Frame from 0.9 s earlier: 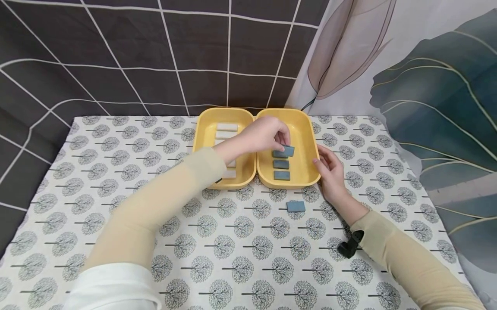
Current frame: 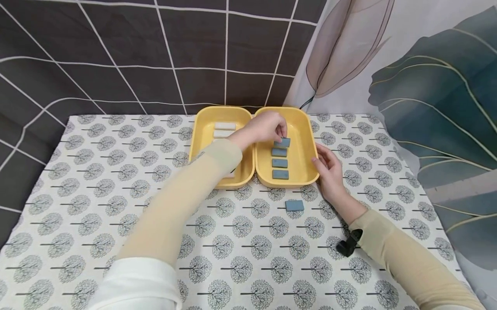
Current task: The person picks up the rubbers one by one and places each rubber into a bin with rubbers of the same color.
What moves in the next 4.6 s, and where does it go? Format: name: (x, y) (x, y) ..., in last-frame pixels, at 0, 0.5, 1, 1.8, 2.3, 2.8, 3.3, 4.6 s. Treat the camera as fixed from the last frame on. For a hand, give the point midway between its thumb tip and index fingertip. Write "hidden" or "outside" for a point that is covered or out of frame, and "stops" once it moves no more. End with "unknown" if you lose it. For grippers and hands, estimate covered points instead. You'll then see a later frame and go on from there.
left hand: (286, 139) (283, 138) (281, 137) (280, 138) (280, 139) (281, 138) (285, 136) (300, 141)

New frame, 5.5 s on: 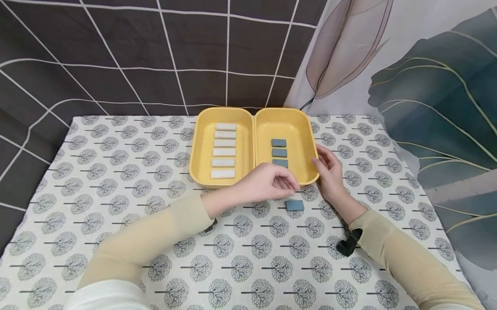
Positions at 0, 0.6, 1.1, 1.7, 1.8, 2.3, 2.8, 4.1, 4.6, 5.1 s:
blue rectangular eraser: (294, 205) (294, 205) (294, 205) (295, 205) (295, 205) (295, 205) (295, 208) (296, 213) (299, 211) (299, 195)
left hand: (299, 192) (295, 209) (294, 207) (298, 207) (299, 208) (299, 208) (300, 209) (300, 213) (302, 209) (302, 193)

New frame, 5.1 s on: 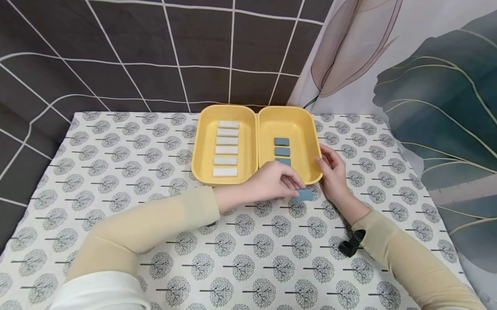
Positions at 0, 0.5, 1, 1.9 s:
blue rectangular eraser: (302, 195) (295, 168) (289, 145) (287, 126)
left hand: (306, 193) (299, 167) (291, 142) (289, 121)

